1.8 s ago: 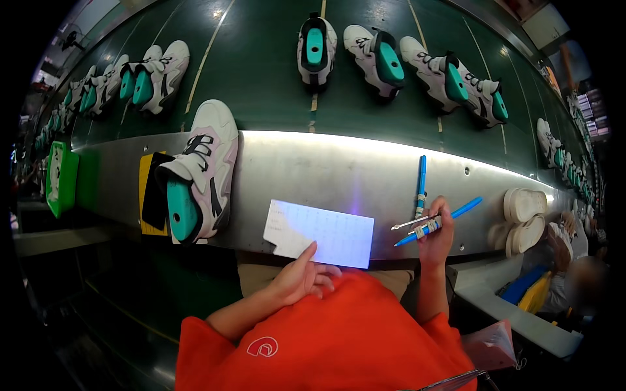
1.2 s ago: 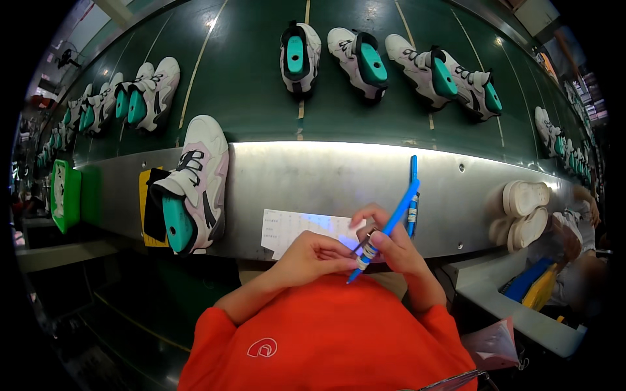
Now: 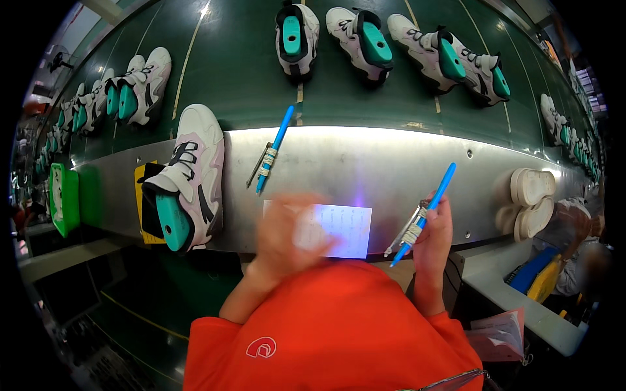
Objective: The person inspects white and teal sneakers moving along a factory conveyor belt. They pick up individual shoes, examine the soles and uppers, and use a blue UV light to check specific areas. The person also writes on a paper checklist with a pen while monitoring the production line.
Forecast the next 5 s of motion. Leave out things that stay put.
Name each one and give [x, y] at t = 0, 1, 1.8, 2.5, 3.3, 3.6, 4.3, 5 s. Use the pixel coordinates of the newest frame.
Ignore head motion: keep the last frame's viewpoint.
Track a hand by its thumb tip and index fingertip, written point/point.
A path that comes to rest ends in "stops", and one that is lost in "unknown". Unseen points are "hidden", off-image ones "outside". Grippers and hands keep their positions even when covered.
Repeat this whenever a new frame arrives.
blue pen bound to metal compass: [424, 215] [377, 264] [348, 274] [350, 272] [402, 269] [402, 271] [408, 239] [393, 228]
left hand: [331, 227]/[322, 199] [352, 249]/[350, 251] [339, 269]/[338, 273] [336, 268]/[333, 272] [352, 288]/[351, 251] [363, 282]/[361, 260] [340, 260]/[333, 225] [330, 258]/[324, 223]
right hand: [431, 209]/[427, 195] [388, 270]/[380, 255] [342, 277]/[340, 270] [345, 273]/[340, 276] [404, 252]/[397, 254] [401, 257]/[397, 260] [383, 232]/[385, 232] [367, 220]/[372, 222]

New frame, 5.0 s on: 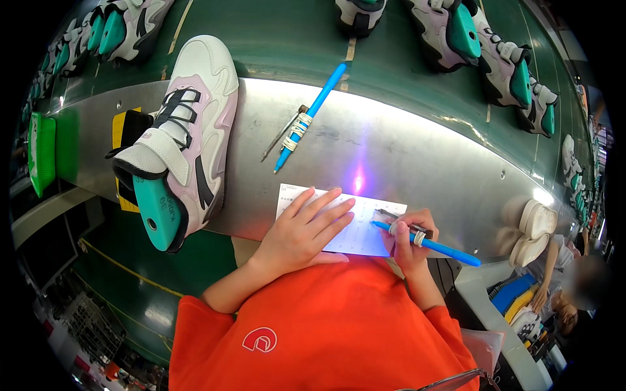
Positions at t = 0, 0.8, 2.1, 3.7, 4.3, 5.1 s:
blue pen bound to metal compass: [426, 243] [424, 242] [427, 238] [424, 241] [422, 246] [450, 222]
left hand: [346, 255]/[348, 216] [376, 225]/[381, 210] [375, 227]/[386, 207] [377, 222]/[384, 209] [376, 231]/[390, 201] [378, 244]/[386, 205]
right hand: [396, 221]/[399, 224] [393, 216]/[395, 221] [398, 214]/[396, 218] [394, 215]/[395, 220] [393, 218]/[395, 222] [442, 201]/[435, 204]

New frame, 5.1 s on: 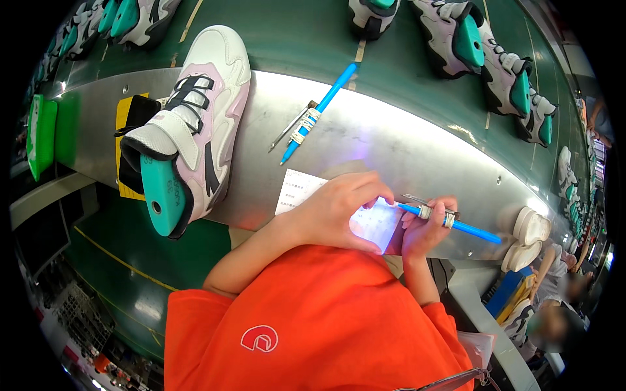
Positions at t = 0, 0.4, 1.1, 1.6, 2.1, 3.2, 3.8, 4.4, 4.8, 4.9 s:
white paper checklist card: [338, 213] [336, 213] [336, 213] [323, 220] [349, 301] [346, 313] [342, 299] [346, 304] [268, 239] [219, 230]
blue pen bound to metal compass: [448, 222] [437, 232] [403, 209] [396, 221] [463, 341] [456, 355] [454, 357] [448, 355] [475, 290] [472, 275]
left hand: [379, 240]/[388, 202] [349, 174]/[348, 182] [362, 388]/[374, 382] [324, 228]/[327, 240] [364, 294]/[389, 278] [364, 310]/[375, 299] [352, 301]/[358, 290] [370, 303]/[381, 293] [295, 256]/[279, 227] [237, 251]/[213, 223]
right hand: [441, 201]/[434, 205] [405, 211]/[419, 207] [371, 212]/[377, 209] [381, 222]/[380, 217] [450, 338]/[464, 318] [440, 354]/[455, 337] [436, 354]/[457, 339] [436, 350]/[456, 334] [475, 289]/[473, 273] [474, 271]/[466, 258]

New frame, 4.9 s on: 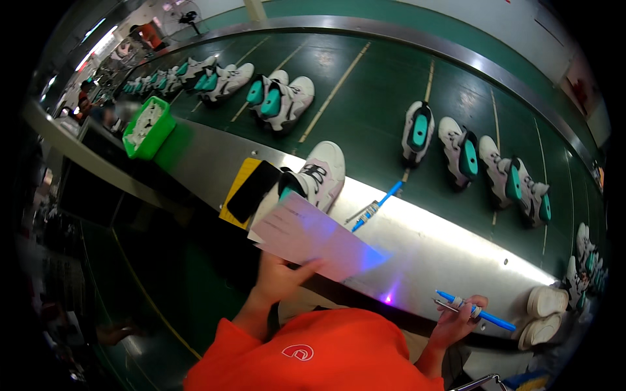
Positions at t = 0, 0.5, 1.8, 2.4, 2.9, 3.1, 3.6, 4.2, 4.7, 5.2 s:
white paper checklist card: [315, 238] [250, 187] [265, 187] stops
blue pen bound to metal compass: [376, 207] [376, 207] [385, 206] [424, 268] [425, 285] [427, 289] [430, 289] [448, 276] [464, 284] [490, 298]
blue pen bound to metal compass: [474, 311] [459, 290] [427, 277] [426, 279] [426, 295] [428, 297] [435, 295] [445, 286] [458, 293] [478, 305]
white and teal sneaker: [311, 183] [311, 183] [311, 183] [311, 183] [311, 183] [311, 183] [311, 183] [338, 196] [364, 224] [395, 260]
left hand: [316, 258]/[309, 237] [242, 188]/[240, 172] [376, 224]/[370, 211] [407, 282]/[410, 266] [400, 300]/[404, 277] [399, 302]/[402, 279] [271, 246]/[263, 217] [341, 208]/[336, 180] [358, 174]/[352, 168] [418, 242]/[417, 199]
right hand: [474, 302]/[470, 301] [452, 283]/[449, 283] [421, 275]/[417, 280] [428, 276]/[418, 276] [413, 286]/[413, 272] [415, 288]/[411, 282] [431, 283]/[424, 283] [443, 277]/[447, 267] [454, 281]/[465, 274] [479, 296]/[495, 288]

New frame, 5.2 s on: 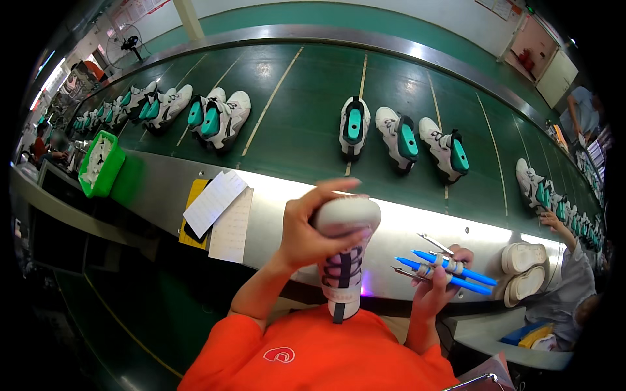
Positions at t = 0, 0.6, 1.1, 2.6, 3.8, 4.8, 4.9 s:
blue pen bound to metal compass: [453, 268] [435, 295] [445, 290] [434, 277] [457, 308] [463, 257] [468, 255]
blue pen bound to metal compass: [441, 277] [421, 292] [431, 292] [433, 287] [460, 320] [472, 276] [474, 274]
white and teal sneaker: [344, 249] [349, 262] [353, 264] [340, 260] hidden [357, 232] [356, 231]
left hand: [362, 228]/[351, 189] [373, 252]/[375, 216] [376, 254]/[382, 218] [348, 307]/[356, 327] unknown
right hand: [439, 268]/[455, 257] [405, 292]/[450, 290] [412, 287]/[462, 285] [444, 270]/[430, 272] [468, 310]/[452, 293] [412, 278]/[417, 255] [433, 271]/[432, 248]

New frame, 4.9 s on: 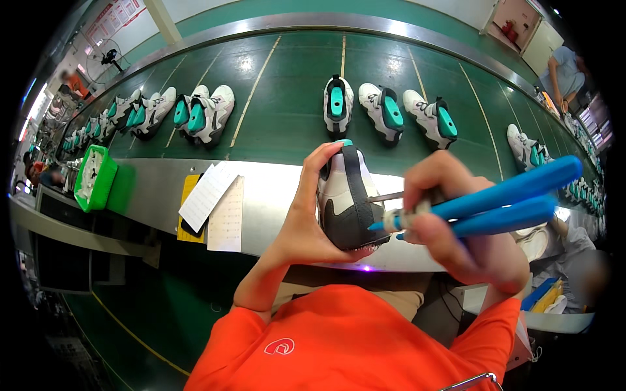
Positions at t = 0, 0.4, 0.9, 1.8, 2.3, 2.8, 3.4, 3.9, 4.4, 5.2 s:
blue pen bound to metal compass: [465, 204] [458, 225] [427, 231] [426, 240] [424, 237] [422, 239] [422, 236] [432, 234] [407, 227] [409, 229]
blue pen bound to metal compass: [474, 224] [456, 239] [424, 245] [427, 252] [421, 251] [415, 254] [416, 248] [428, 250] [405, 238] [413, 240]
white and teal sneaker: [350, 200] [330, 232] [308, 164] [293, 87] stops
white and teal sneaker: [212, 115] [212, 115] [212, 115] [214, 112] [240, 120] [319, 194] [327, 201] stops
white and teal sneaker: [430, 118] [430, 118] [430, 118] [430, 118] [430, 118] [430, 118] [430, 118] [430, 118] [430, 118] [465, 127]
left hand: [370, 248]/[341, 147] [342, 280]/[356, 287] [329, 230]/[326, 204] [217, 125]/[195, 113] [230, 131]/[218, 107] [315, 238]/[286, 198] [315, 110]/[307, 103] [356, 104]/[333, 68] [333, 114]/[334, 97] [293, 141]/[293, 142]
right hand: [429, 223]/[426, 201] [468, 216]/[455, 216] [436, 223]/[427, 226] [434, 231]/[424, 232] [430, 230]/[421, 231] [429, 231]/[419, 231] [429, 229]/[420, 229] [436, 225]/[428, 229] [413, 230]/[416, 222] [471, 147]/[486, 134]

